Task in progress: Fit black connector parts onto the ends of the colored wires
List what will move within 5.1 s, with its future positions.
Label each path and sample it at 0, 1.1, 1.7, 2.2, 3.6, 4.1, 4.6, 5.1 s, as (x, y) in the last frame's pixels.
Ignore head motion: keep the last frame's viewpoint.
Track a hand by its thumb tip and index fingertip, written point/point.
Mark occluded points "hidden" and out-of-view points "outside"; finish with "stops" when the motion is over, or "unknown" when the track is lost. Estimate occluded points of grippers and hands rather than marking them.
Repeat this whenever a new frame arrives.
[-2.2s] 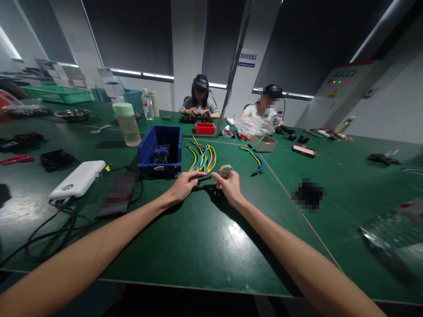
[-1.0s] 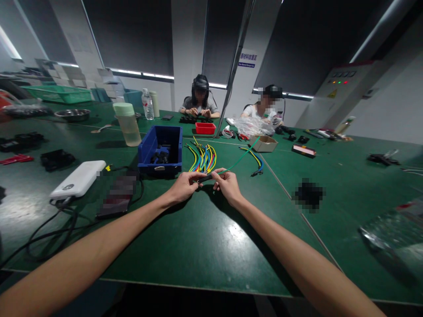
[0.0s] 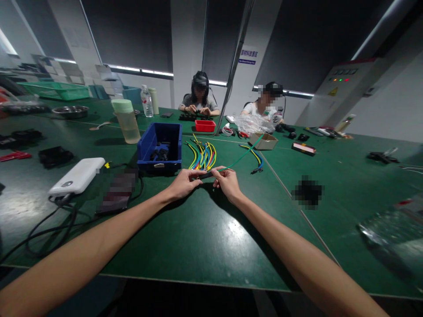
green wire: (243, 157) (246, 158) (246, 158) (243, 155) (230, 147) (230, 147) (225, 147) (224, 148)
right hand: (212, 170)/(211, 173) (213, 170)/(211, 176) (212, 169)/(210, 176) (209, 174)/(216, 167) (212, 174)/(224, 156) stops

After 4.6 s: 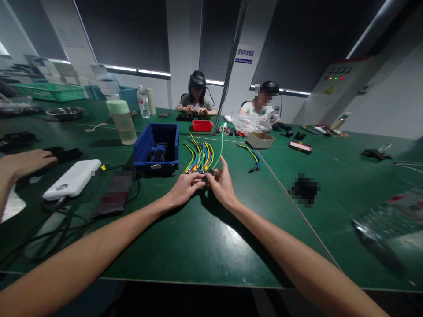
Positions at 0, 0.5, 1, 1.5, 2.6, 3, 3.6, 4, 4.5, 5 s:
green wire: (221, 147) (220, 149) (224, 145) (239, 145) (251, 146) (250, 152) stops
black connector sleeve: (206, 179) (205, 179) (212, 176) (234, 174) (254, 162) (254, 166) (253, 169) (252, 169) hidden hidden
left hand: (205, 184)/(208, 181) (205, 184)/(208, 182) (201, 182)/(201, 176) (193, 179)/(195, 172) (192, 179)/(192, 175) (193, 179)/(194, 173) (189, 178)/(194, 173) (186, 178)/(193, 173) stops
right hand: (208, 175)/(219, 156) (207, 176)/(218, 157) (214, 172)/(224, 155) (230, 173)/(240, 158) (252, 164)/(253, 156) (256, 164)/(255, 160) (256, 167)/(254, 164) stops

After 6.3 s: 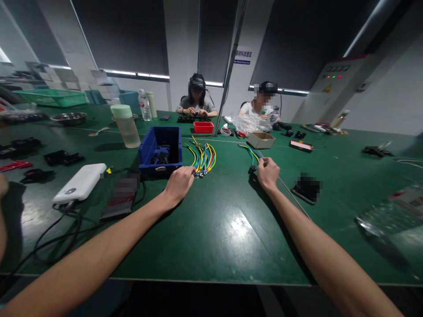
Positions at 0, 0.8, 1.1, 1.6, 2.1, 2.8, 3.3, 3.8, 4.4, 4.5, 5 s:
blue wire: hidden (211, 163) (223, 175) (224, 177) (231, 179) (233, 179) (232, 176) (232, 176) (229, 176) (228, 176) (226, 180)
black connector sleeve: hidden hidden hidden hidden hidden hidden hidden (173, 157) (198, 176) stops
left hand: (192, 175)/(196, 172) (201, 179)/(207, 176) (210, 188)/(215, 189) (209, 188)/(213, 189) (197, 172)/(198, 171) (179, 161)/(171, 168) (179, 161)/(174, 164) (178, 157)/(175, 155) (204, 177)/(204, 173) (203, 177)/(204, 174) (202, 178)/(203, 179)
right hand: (262, 159)/(260, 160) (235, 162)/(229, 168) (232, 165)/(225, 166) (235, 163)/(232, 165) (242, 163)/(240, 167) (244, 161)/(241, 166) (245, 158)/(243, 168) (245, 159)/(243, 171) (240, 161)/(241, 168) stops

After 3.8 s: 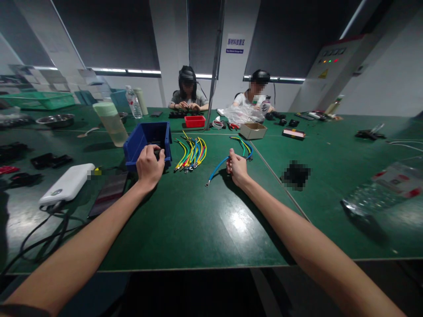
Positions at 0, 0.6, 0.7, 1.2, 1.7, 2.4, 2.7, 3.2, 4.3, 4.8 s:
black connector sleeve: (157, 152) (184, 169) (185, 168) (186, 170) (186, 171) (185, 171) (185, 171) (187, 172) stops
left hand: (163, 152)/(160, 150) (189, 170)/(190, 167) (189, 170)/(191, 167) (188, 171)/(190, 172) (190, 174)/(191, 173) (188, 170)/(190, 172) (188, 171)/(190, 173) (190, 172)/(192, 172) stops

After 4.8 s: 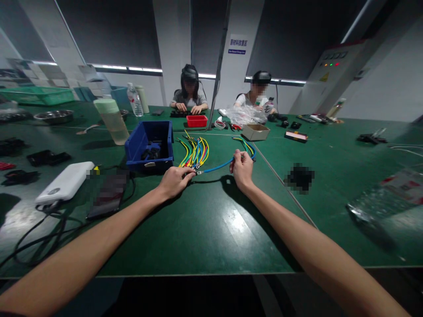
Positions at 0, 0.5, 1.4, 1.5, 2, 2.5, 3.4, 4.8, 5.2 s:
right hand: (237, 150)/(236, 159) (237, 150)/(236, 159) (235, 152)/(234, 160) (235, 152)/(233, 160) (233, 154)/(229, 159) (230, 154)/(228, 162) (227, 154)/(224, 162) stops

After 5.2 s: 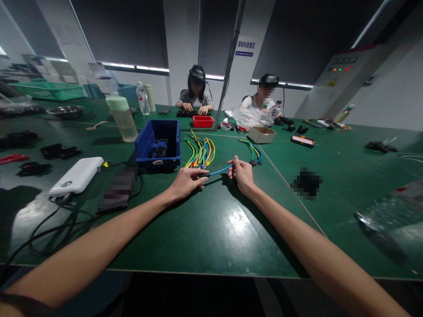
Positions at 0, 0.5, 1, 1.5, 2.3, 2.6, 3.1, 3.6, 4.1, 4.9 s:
blue wire: (221, 171) (220, 169) (221, 170) (218, 170) (218, 167) (219, 168) (220, 164) (229, 160) (264, 147) (258, 148)
black connector sleeve: (204, 175) (203, 172) (203, 173) (202, 173) (200, 171) (200, 172) (201, 173) (210, 172) (248, 158) (256, 164)
left hand: (209, 179)/(210, 174) (208, 177)/(209, 171) (208, 177)/(209, 171) (207, 177)/(208, 172) (205, 175)/(205, 170) (204, 176)/(206, 171) (207, 178)/(206, 174) (209, 179)/(209, 175) (201, 178)/(205, 170) (199, 179)/(202, 166)
right hand: (235, 156)/(229, 164) (232, 158)/(228, 164) (236, 156)/(229, 164) (230, 159)/(227, 164) (232, 162)/(229, 161) (232, 159)/(229, 162) (233, 157)/(231, 163) (224, 162)/(223, 164) (259, 146)/(258, 152) (258, 156)/(258, 159)

